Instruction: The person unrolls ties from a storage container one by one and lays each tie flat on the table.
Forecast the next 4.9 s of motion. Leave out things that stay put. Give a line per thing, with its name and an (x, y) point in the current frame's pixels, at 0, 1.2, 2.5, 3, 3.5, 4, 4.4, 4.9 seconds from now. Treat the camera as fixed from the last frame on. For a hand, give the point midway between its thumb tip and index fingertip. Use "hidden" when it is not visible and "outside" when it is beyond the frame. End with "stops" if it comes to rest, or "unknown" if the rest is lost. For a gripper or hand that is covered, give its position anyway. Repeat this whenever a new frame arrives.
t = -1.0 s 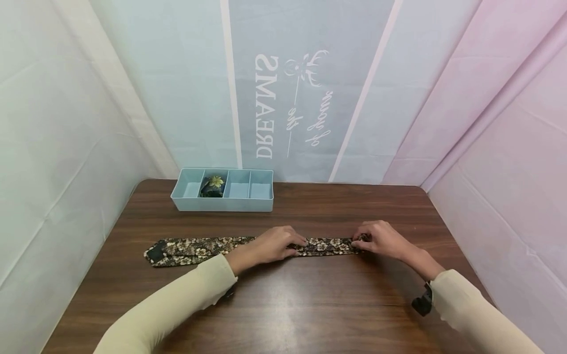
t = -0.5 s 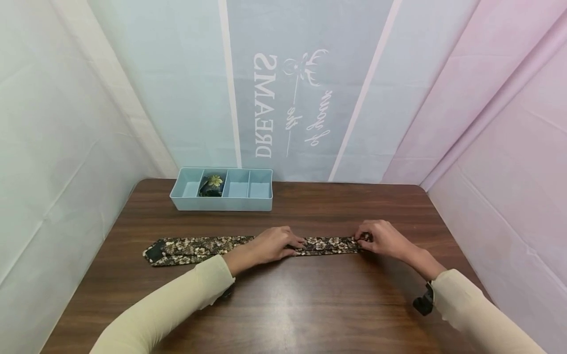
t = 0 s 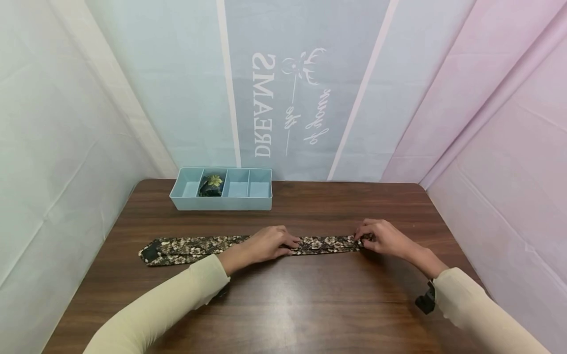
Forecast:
brown floral tie: (239, 242) (231, 242) (250, 241) stops
left hand: (300, 253) (290, 253) (316, 253) unknown
right hand: (365, 242) (372, 242) (375, 243) (380, 245) (388, 242) (392, 244) (395, 242) (396, 241)

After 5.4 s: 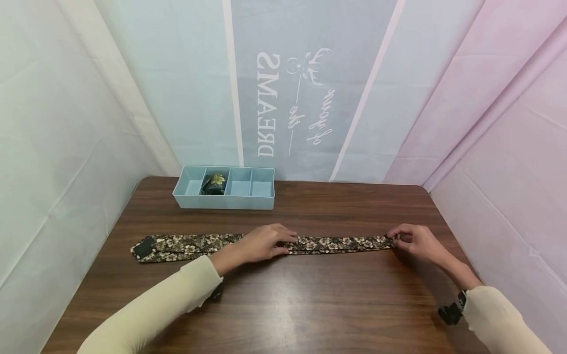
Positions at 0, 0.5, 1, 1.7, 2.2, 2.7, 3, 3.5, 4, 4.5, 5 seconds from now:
brown floral tie: (294, 246) (268, 245) (266, 245) (266, 245) (267, 245) (267, 245) (267, 245) (267, 246) (266, 245) (268, 244) (271, 229)
left hand: (298, 248) (267, 239) (213, 226) (168, 237) (160, 242) (159, 241) (160, 248) (162, 251) (161, 250) (158, 242) (162, 226)
right hand: (398, 243) (397, 242) (397, 242) (398, 244) (397, 244) (397, 244) (396, 244) (397, 244) (399, 244) (402, 239) (406, 225)

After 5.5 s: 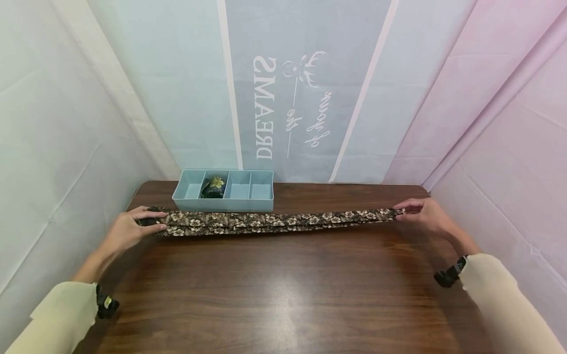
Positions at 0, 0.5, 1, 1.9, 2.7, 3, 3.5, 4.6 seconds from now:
left hand: (167, 224) (166, 223) (170, 225) (172, 225) (167, 200) (173, 185) (193, 183) (206, 184)
right hand: (402, 215) (402, 214) (400, 215) (397, 219) (389, 203) (378, 197) (358, 188) (300, 185)

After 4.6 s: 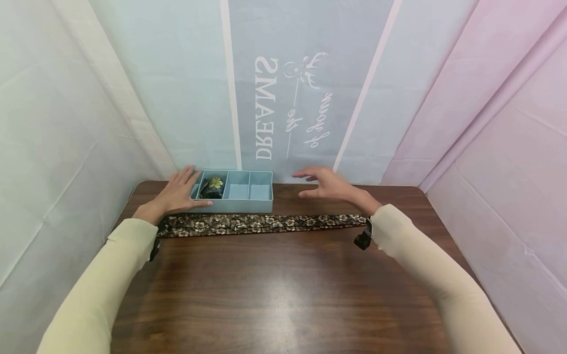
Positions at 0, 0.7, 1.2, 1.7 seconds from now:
right hand: (300, 186) (267, 185) (246, 184) (231, 180)

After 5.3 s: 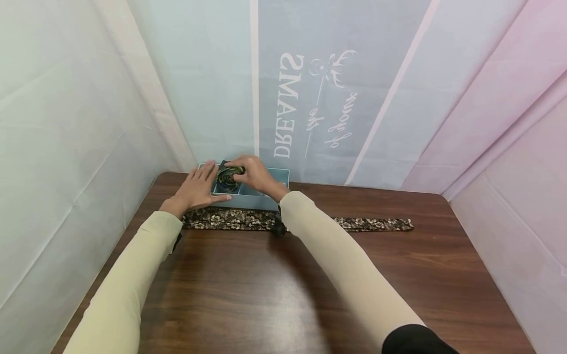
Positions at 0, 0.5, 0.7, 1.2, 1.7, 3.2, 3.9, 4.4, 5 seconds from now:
navy tie with green flowers: (229, 177) (235, 173) (241, 173) (253, 179) (265, 193) (302, 236) (307, 248) (308, 252) (307, 253)
right hand: (229, 170) (236, 166) (241, 166) (254, 172) (266, 187) (303, 232) (309, 247) (310, 253) (309, 254)

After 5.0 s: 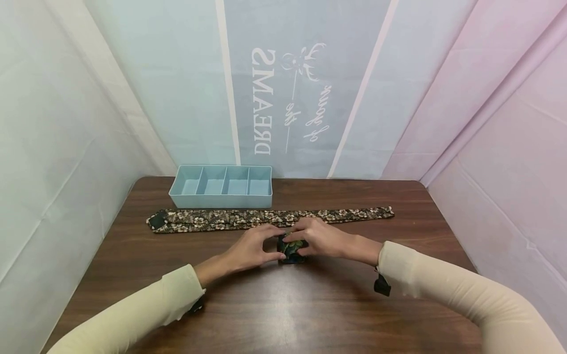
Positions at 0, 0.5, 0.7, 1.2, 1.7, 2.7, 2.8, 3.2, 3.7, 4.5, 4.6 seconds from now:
navy tie with green flowers: (291, 248) (289, 249) (288, 249) (290, 248) (291, 249) (298, 251) (299, 251) (296, 251) (294, 251) (306, 248) (307, 250)
left hand: (289, 247) (283, 252) (281, 255) (281, 258) (283, 258) (286, 259) (285, 259) (277, 259) (269, 258) (300, 254) (303, 254)
right hand: (293, 249) (296, 248) (297, 248) (300, 248) (298, 250) (310, 247) (313, 249) (314, 242) (324, 243) (322, 247) (322, 248)

